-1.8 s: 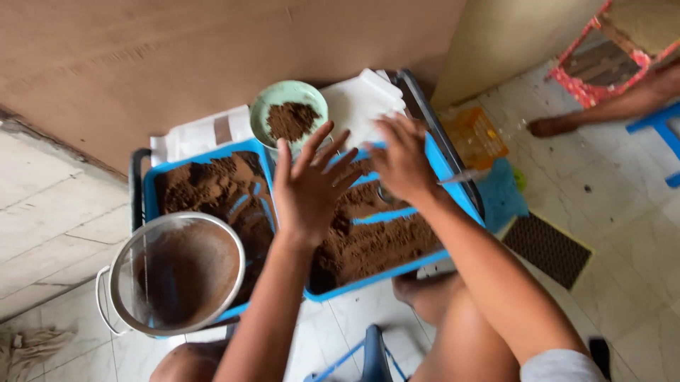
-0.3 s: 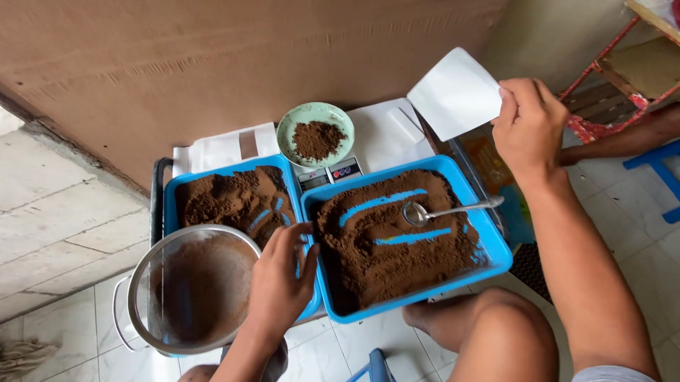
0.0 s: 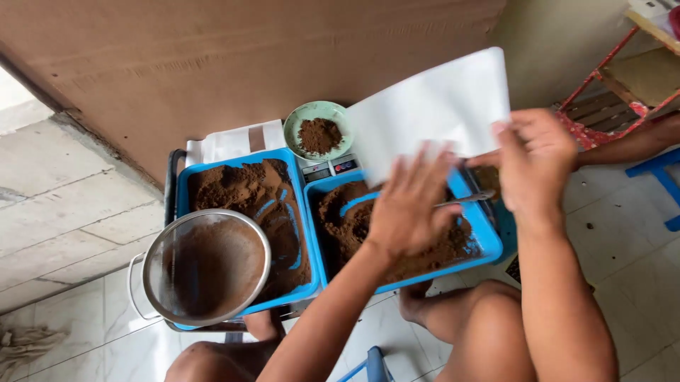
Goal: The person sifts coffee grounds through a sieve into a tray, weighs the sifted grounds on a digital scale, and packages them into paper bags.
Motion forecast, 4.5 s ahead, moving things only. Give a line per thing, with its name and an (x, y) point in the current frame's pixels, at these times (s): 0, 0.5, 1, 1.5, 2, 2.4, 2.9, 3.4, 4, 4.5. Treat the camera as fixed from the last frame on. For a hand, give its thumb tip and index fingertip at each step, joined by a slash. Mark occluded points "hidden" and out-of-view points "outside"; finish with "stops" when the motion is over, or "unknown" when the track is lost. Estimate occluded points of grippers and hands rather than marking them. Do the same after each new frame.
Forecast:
white paper pouch: (427, 115) (495, 97) (379, 146) (355, 170) (355, 159) (317, 196) (331, 196) stops
left hand: (462, 208)/(454, 155) (396, 208)/(379, 182) (313, 180)/(322, 137) (315, 172)/(316, 161) (288, 166)/(262, 140) (372, 231)/(344, 156) (371, 236)/(336, 155) (374, 239)/(336, 157) (376, 236)/(374, 187) (377, 236)/(371, 187)
right hand: (496, 124)/(502, 124) (547, 118)/(547, 112) (447, 144)/(448, 139) (395, 149)/(395, 145) (394, 149)/(395, 145) (361, 194)/(358, 195) (376, 191)/(363, 191) (376, 197)/(362, 195) (374, 201)/(368, 202) (374, 205)/(367, 199)

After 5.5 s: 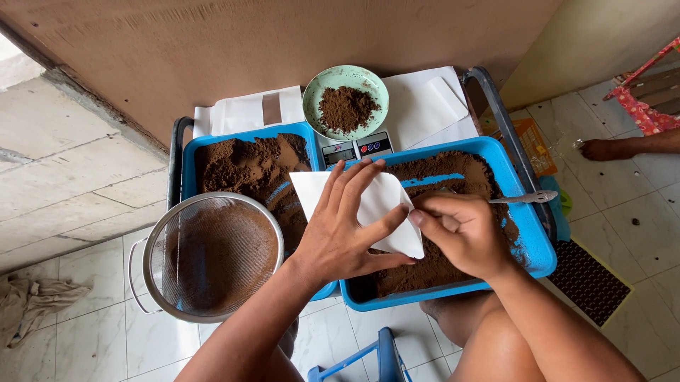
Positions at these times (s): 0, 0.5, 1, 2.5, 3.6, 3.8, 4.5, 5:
white paper pouch: (363, 210) (370, 178) (358, 176) (341, 211) (366, 197) (380, 215) (423, 157) (426, 194)
left hand: (416, 261)/(410, 208) (429, 255)/(404, 207) (395, 237)/(388, 238) (386, 238)/(381, 257) (381, 224)/(377, 218) (387, 241)/(361, 191) (420, 269)/(405, 193) (329, 180)/(344, 194)
right hand: (420, 213)/(405, 214) (436, 197)/(434, 208) (397, 233)/(392, 239) (393, 239)/(387, 243) (399, 234)/(390, 228) (414, 227)/(376, 192) (423, 224)/(430, 199) (446, 222)/(447, 194)

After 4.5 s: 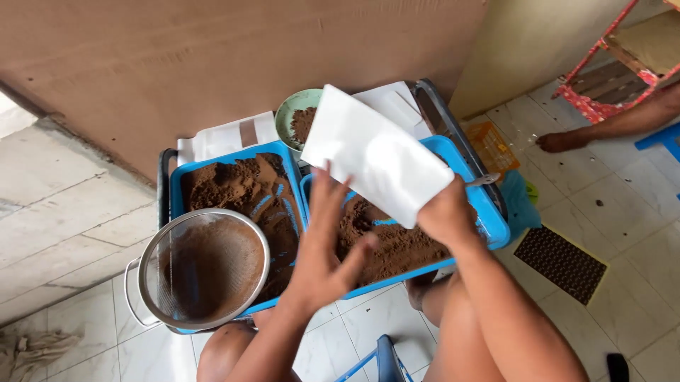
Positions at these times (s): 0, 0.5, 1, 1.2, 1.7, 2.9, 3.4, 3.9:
white paper pouch: (376, 155) (379, 184) (415, 164) (402, 185) (401, 199) (408, 205) (404, 199) (404, 194)
left hand: (371, 237)/(351, 177) (295, 181)/(310, 192) (303, 177)/(263, 163) (347, 216)/(305, 146) (343, 193)/(308, 138) (329, 200)/(329, 174) (326, 197)/(328, 187) (331, 208)/(332, 191)
right hand: (384, 212)/(387, 190) (402, 207)/(400, 183) (426, 194)/(423, 168) (429, 202)/(426, 168) (431, 205)/(427, 173) (442, 216)/(436, 186) (449, 202)/(440, 180) (443, 203)/(438, 176)

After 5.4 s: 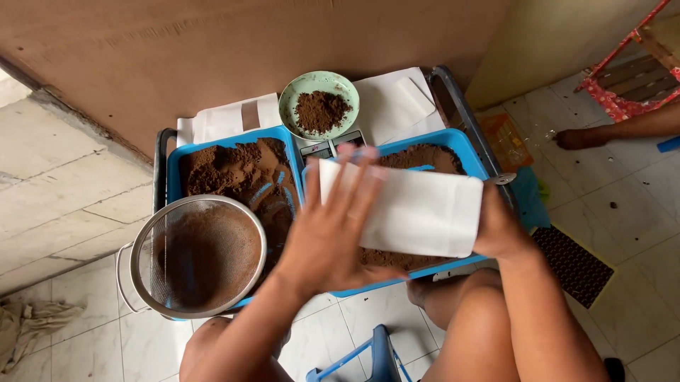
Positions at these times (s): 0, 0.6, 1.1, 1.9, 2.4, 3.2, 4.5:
white paper pouch: (404, 210) (399, 226) (424, 206) (381, 230) (378, 233) (353, 236) (387, 207)
left hand: (409, 281)/(381, 170) (423, 271)/(431, 188) (341, 205)/(346, 186) (421, 295)/(424, 193) (413, 268)/(418, 194) (397, 272)/(397, 201) (276, 192)/(288, 186)
right hand: (435, 224)/(441, 212) (431, 231)/(435, 220) (468, 211)/(459, 188) (429, 214)/(422, 185) (428, 221)/(417, 187) (426, 257)/(419, 258) (445, 258)/(424, 243)

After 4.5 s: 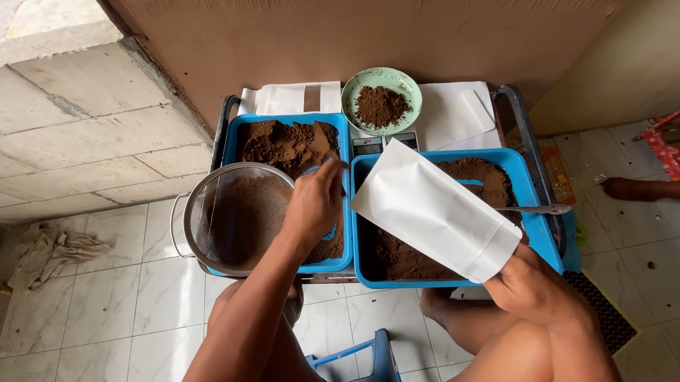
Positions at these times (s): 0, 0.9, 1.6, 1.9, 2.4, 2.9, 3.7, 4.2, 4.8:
white paper pouch: (436, 210) (323, 184) (286, 179) (295, 176) (314, 205) (334, 206) (334, 205) (335, 204) (341, 202)
metal spoon: (514, 209) (514, 209) (514, 209) (505, 214) (499, 209) (533, 194) (471, 175) (438, 80) (419, 74)
left hand: (338, 172)/(349, 169) (298, 140)/(348, 117) (243, 126)/(319, 131) (262, 119)/(307, 121) (287, 148)/(332, 156) (308, 155)/(351, 160) (313, 149)/(342, 157) (308, 146)/(331, 157) (320, 143)/(346, 154)
right hand: (486, 272)/(466, 253) (517, 183)/(506, 173) (516, 186)/(523, 164) (515, 201)/(512, 192) (506, 206)/(505, 206) (540, 195)/(537, 199) (474, 199)/(466, 178) (439, 77)/(438, 91) (415, 76)/(420, 81)

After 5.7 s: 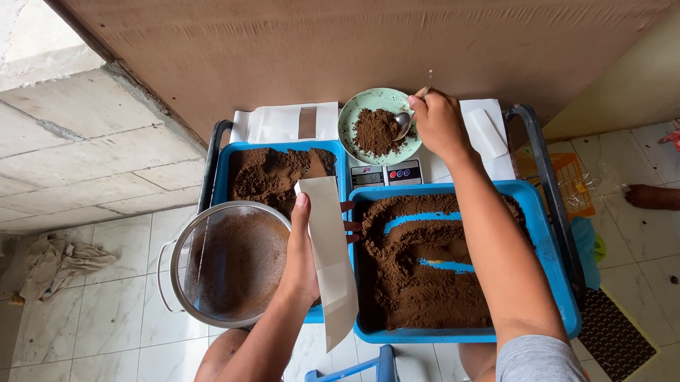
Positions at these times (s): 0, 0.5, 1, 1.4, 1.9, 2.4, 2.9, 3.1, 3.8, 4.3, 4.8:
white paper pouch: (329, 260) (339, 250) (353, 256) (397, 253) (377, 226) (365, 219) (325, 200) (311, 201) (316, 198) (322, 202) (344, 216)
metal spoon: (414, 108) (449, 109) (479, 138) (510, 153) (491, 160) (427, 234) (462, 122) (443, 107) (409, 110) (439, 103) (441, 121)
left hand: (299, 195)/(338, 188) (330, 191)/(368, 197) (345, 194)/(403, 216) (423, 244)/(395, 191) (429, 240)/(381, 179) (415, 232)/(352, 172) (367, 201)/(297, 153) (353, 199)/(287, 156) (363, 206)/(302, 158) (370, 210)/(313, 161) (391, 211)/(332, 165)
right hand: (411, 95)/(414, 108) (462, 94)/(448, 108) (494, 115)/(478, 135) (528, 130)/(510, 149) (498, 144)/(485, 166) (425, 244)/(422, 240) (473, 115)/(457, 122) (455, 105)/(445, 105) (418, 109)/(409, 113) (450, 97)/(440, 98) (447, 113)/(433, 118)

